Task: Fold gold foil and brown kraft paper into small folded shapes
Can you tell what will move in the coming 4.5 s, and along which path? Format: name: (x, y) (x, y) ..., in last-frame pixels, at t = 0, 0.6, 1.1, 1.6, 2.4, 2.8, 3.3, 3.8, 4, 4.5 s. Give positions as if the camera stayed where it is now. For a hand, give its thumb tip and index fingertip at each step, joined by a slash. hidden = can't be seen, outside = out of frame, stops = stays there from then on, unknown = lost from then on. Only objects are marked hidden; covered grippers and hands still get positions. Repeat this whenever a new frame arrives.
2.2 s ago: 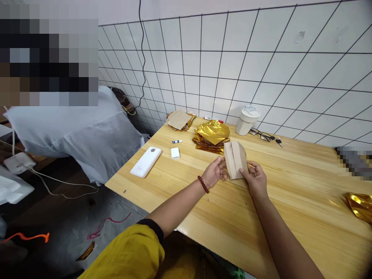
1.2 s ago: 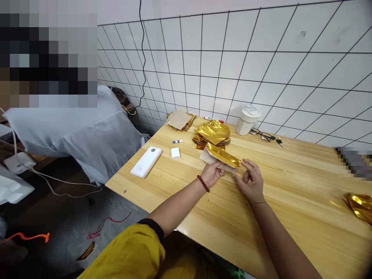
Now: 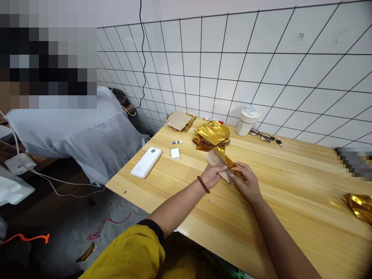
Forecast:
gold foil sheet with brown kraft backing: (221, 161) (219, 163) (223, 164) (223, 164) (226, 163) (227, 164) (229, 164) (226, 162) stops
left hand: (228, 166)/(228, 161) (223, 161)/(223, 160) (227, 163)/(226, 160) (224, 160)/(224, 160) (229, 167)/(228, 164) (225, 162)/(225, 161) (215, 154)/(220, 157) (230, 167)/(228, 164) (228, 166)/(226, 162) (232, 170)/(232, 168)
right hand: (232, 174)/(232, 169) (233, 174)/(234, 172) (236, 171)/(235, 174) (234, 172)/(234, 173) (237, 171)/(235, 172) (234, 175)/(234, 174) (239, 172)/(237, 172) (242, 171)/(239, 166) (236, 175)/(240, 160) (235, 174)/(238, 170)

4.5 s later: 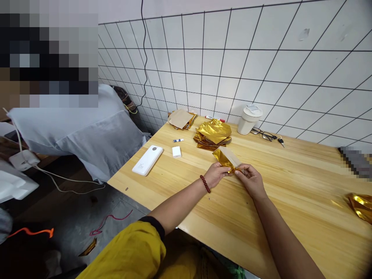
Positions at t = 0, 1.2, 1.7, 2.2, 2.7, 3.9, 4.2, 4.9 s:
gold foil sheet with brown kraft backing: (227, 159) (242, 163) (243, 164) (240, 164) (229, 160) (227, 160) (228, 160) (243, 168)
left hand: (233, 169)/(233, 166) (235, 169)/(233, 168) (236, 170)/(234, 168) (238, 174)/(234, 173) stops
right hand: (236, 172)/(239, 169) (238, 172)/(236, 173) (239, 170)/(237, 174) (241, 170)/(239, 171) (238, 171)/(238, 174) (238, 171)/(237, 171) (237, 171)/(242, 160) (236, 174)/(237, 169)

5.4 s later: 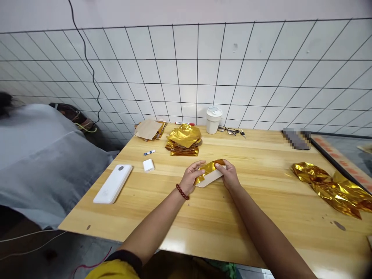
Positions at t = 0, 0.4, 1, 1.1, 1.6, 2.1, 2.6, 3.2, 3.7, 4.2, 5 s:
gold foil sheet with brown kraft backing: (210, 173) (208, 174) (210, 174) (210, 176) (207, 183) (211, 178) (210, 186) (202, 161) (206, 164) (203, 162) (203, 161)
left hand: (206, 171)/(204, 162) (206, 171)/(205, 166) (208, 172)/(206, 163) (209, 174)/(208, 166) (209, 171)/(208, 169) (208, 172)/(209, 172) (211, 173)/(210, 175) (194, 160)/(195, 160) (208, 170)/(207, 166) stops
right hand: (215, 165)/(214, 162) (216, 164)/(213, 161) (215, 166)/(216, 158) (214, 168)/(215, 160) (210, 172)/(210, 165) (216, 165)/(217, 164) (211, 171)/(211, 169) (208, 175)/(208, 168) (214, 168)/(214, 167) (211, 174)/(216, 157) (210, 173)/(210, 171)

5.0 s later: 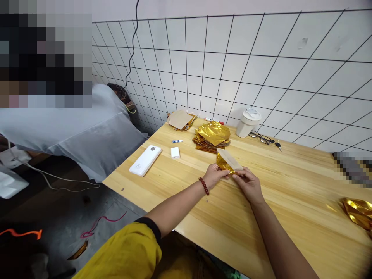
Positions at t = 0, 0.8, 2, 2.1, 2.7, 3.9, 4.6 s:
gold foil sheet with brown kraft backing: (228, 162) (235, 166) (238, 164) (238, 163) (233, 164) (240, 164) (234, 160)
left hand: (234, 172)/(231, 169) (217, 155)/(223, 157) (233, 171)/(230, 168) (236, 175)/(232, 171) (238, 178)/(235, 177) (234, 172)/(230, 173) (233, 168)/(229, 172)
right hand: (233, 176)/(234, 174) (237, 174)/(240, 177) (240, 171)/(241, 168) (240, 171)/(241, 169) (239, 172)/(241, 180) (236, 174)/(235, 174) (241, 172)/(237, 174)

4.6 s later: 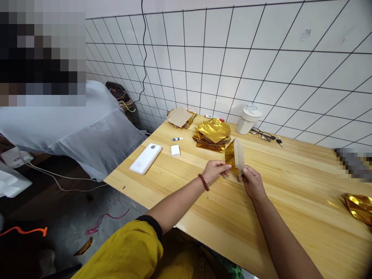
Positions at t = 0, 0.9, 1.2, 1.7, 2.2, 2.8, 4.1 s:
gold foil sheet with brown kraft backing: (235, 157) (234, 164) (235, 164) (234, 165) (233, 169) (233, 171) (232, 159)
left hand: (233, 165)/(229, 169) (224, 157)/(225, 161) (228, 163)/(225, 163) (227, 162)/(225, 163) (227, 165)/(225, 161) (226, 167)/(225, 164) (224, 158)/(223, 158)
right hand: (241, 169)/(238, 171) (236, 176)/(235, 173) (242, 168)/(242, 167) (241, 169)/(242, 165) (244, 169)/(243, 166) (244, 171)/(245, 168) (245, 165)/(245, 166)

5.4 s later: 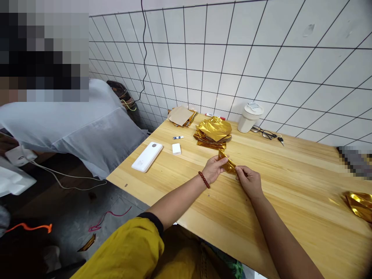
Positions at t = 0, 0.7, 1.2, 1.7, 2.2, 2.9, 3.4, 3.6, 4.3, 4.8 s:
left hand: (228, 158)/(228, 158) (231, 164)/(230, 160) (235, 168)/(232, 164) (233, 167)/(230, 162) (234, 167)/(232, 165) (239, 173)/(237, 169) (236, 167)/(234, 169) (234, 163)/(232, 169) (238, 170)/(233, 168) (226, 156)/(226, 160)
right hand: (236, 168)/(233, 170) (240, 166)/(238, 168) (237, 170)/(241, 160) (236, 172)/(239, 160) (234, 173)/(236, 168) (237, 170)/(239, 172) (238, 168)/(238, 171) (237, 170)/(238, 170) (239, 168)/(240, 172) (240, 168)/(241, 169)

